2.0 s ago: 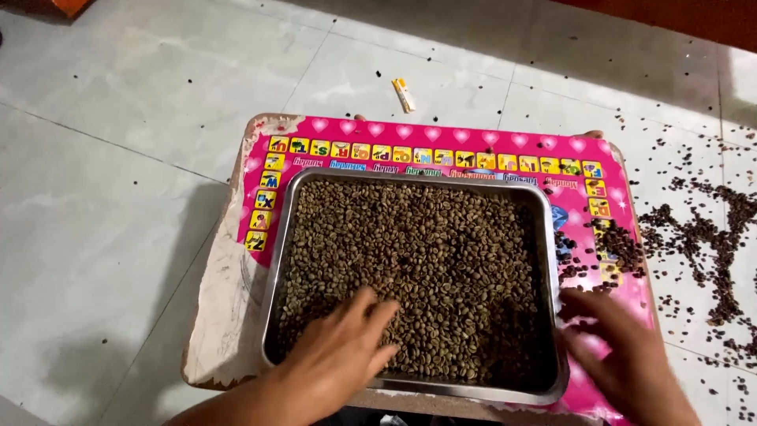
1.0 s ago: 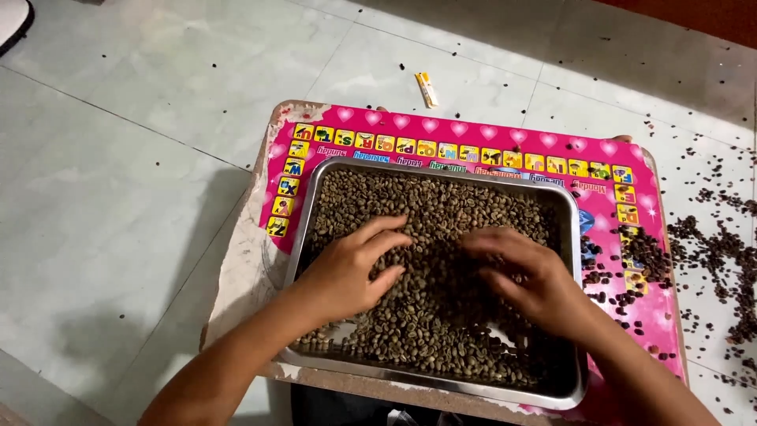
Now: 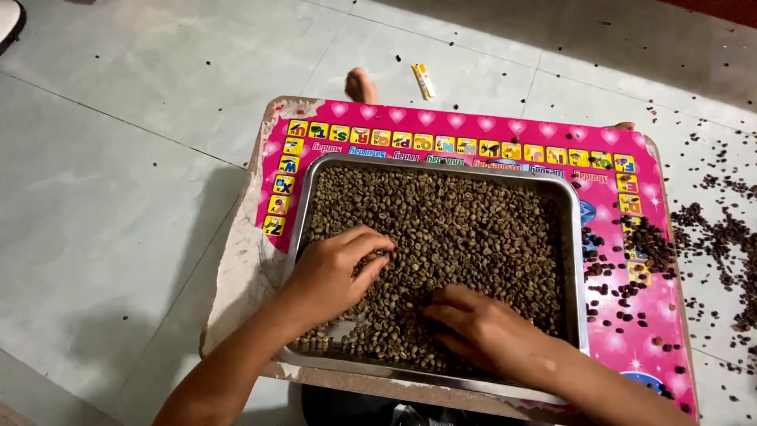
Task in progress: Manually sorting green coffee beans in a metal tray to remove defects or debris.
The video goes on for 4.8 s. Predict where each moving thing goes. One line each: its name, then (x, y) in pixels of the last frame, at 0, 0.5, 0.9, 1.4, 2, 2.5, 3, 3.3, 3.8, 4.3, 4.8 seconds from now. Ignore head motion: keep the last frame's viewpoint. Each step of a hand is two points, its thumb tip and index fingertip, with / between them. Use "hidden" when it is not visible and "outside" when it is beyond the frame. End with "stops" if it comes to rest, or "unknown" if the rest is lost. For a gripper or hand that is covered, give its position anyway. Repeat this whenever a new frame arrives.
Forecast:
left hand: (377, 257)/(388, 243) (362, 223)/(374, 215) (380, 224)/(382, 220) (384, 211)/(396, 205) (375, 224)/(382, 212) (384, 204)/(389, 200) (382, 209)/(383, 205) (365, 223)/(368, 216) (371, 222)/(370, 210) (336, 198)/(348, 183) (359, 229)/(365, 219)
right hand: (445, 337)/(428, 317) (461, 324)/(447, 313) (484, 260)/(463, 257) (499, 228)/(458, 234) (460, 230)/(445, 216) (438, 216)/(431, 206) (425, 210)/(417, 201) (459, 227)/(445, 214) (419, 225)/(416, 216) (457, 214)/(439, 204) (415, 234)/(408, 227)

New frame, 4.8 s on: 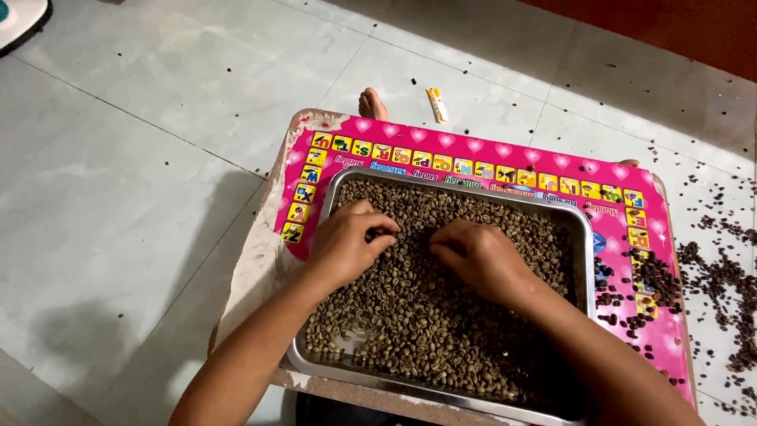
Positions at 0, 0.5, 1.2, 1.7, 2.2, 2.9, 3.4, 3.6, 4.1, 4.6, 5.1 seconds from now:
left hand: (384, 240)/(390, 231) (355, 203)/(361, 199) (346, 225)/(350, 222) (346, 217)/(338, 214) (405, 228)/(409, 239) (412, 259)/(430, 237) (452, 279)/(459, 281) (443, 269)/(447, 268) (439, 275)/(441, 272) (440, 247)/(435, 267) (471, 254)/(492, 257)
right hand: (439, 249)/(432, 242) (420, 205)/(414, 200) (506, 246)/(494, 236) (516, 256)/(499, 252) (486, 238)/(449, 250) (557, 258)/(535, 258) (492, 295)/(489, 286) (520, 277)/(512, 279) (511, 277)/(495, 279) (457, 301)/(456, 292) (492, 278)/(462, 278)

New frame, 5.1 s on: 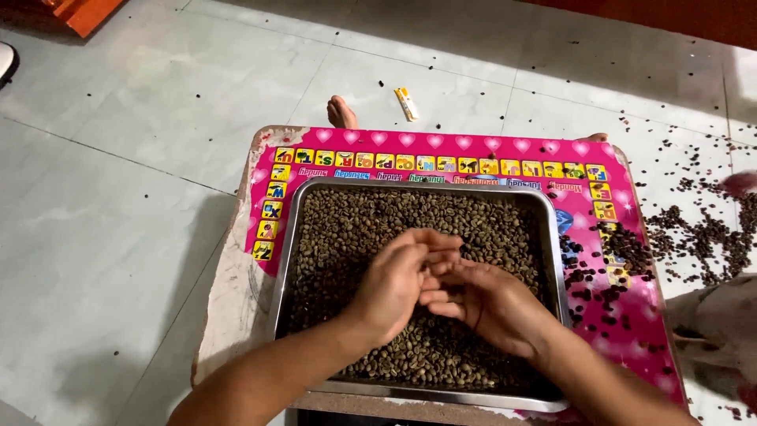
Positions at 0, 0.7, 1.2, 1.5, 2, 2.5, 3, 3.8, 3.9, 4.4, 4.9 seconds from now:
left hand: (423, 247)/(446, 246) (439, 284)/(447, 262) (402, 300)/(415, 302) (369, 285)/(384, 273) (376, 263)/(393, 263) (403, 275)/(411, 282) (397, 253)/(406, 253) (405, 231)/(404, 230) (409, 230)/(406, 233) (360, 256)/(362, 252) (370, 271)/(369, 269)
right hand: (455, 267)/(428, 271) (614, 238)/(594, 234) (499, 308)/(503, 258) (428, 292)/(403, 237) (498, 310)/(477, 293) (461, 270)/(448, 264) (516, 201)/(506, 188) (447, 253)/(437, 244) (451, 251)/(440, 242) (411, 223)/(406, 213) (426, 269)/(414, 261)

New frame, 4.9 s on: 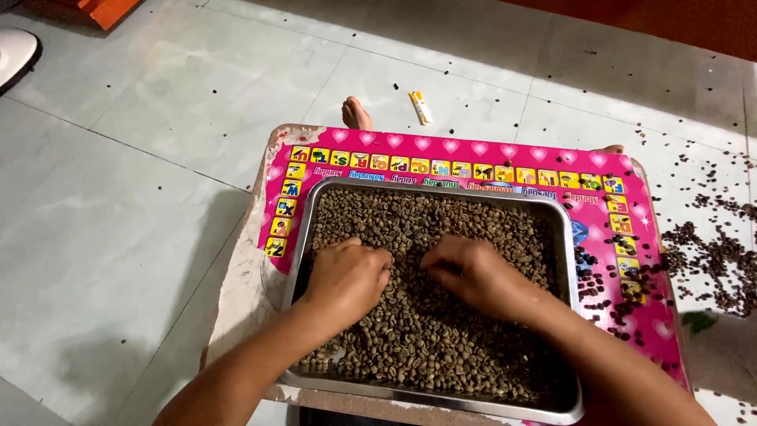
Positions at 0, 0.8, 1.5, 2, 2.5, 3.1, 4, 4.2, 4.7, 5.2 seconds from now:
left hand: (379, 274)/(379, 273) (344, 252)/(348, 262) (379, 319)/(390, 308) (381, 316)/(384, 315) (383, 287)/(378, 314) (385, 325)/(394, 325) (346, 292)/(335, 311) (351, 289)/(354, 312) (381, 327)/(391, 333) (390, 309)/(391, 314)
right hand: (437, 275)/(425, 267) (460, 282)/(454, 275) (419, 330)/(410, 318) (466, 289)/(462, 300) (454, 333)/(444, 317) (470, 292)/(453, 302) (408, 316)/(403, 315) (428, 309)/(417, 308) (451, 304)/(440, 320) (459, 308)/(443, 299)

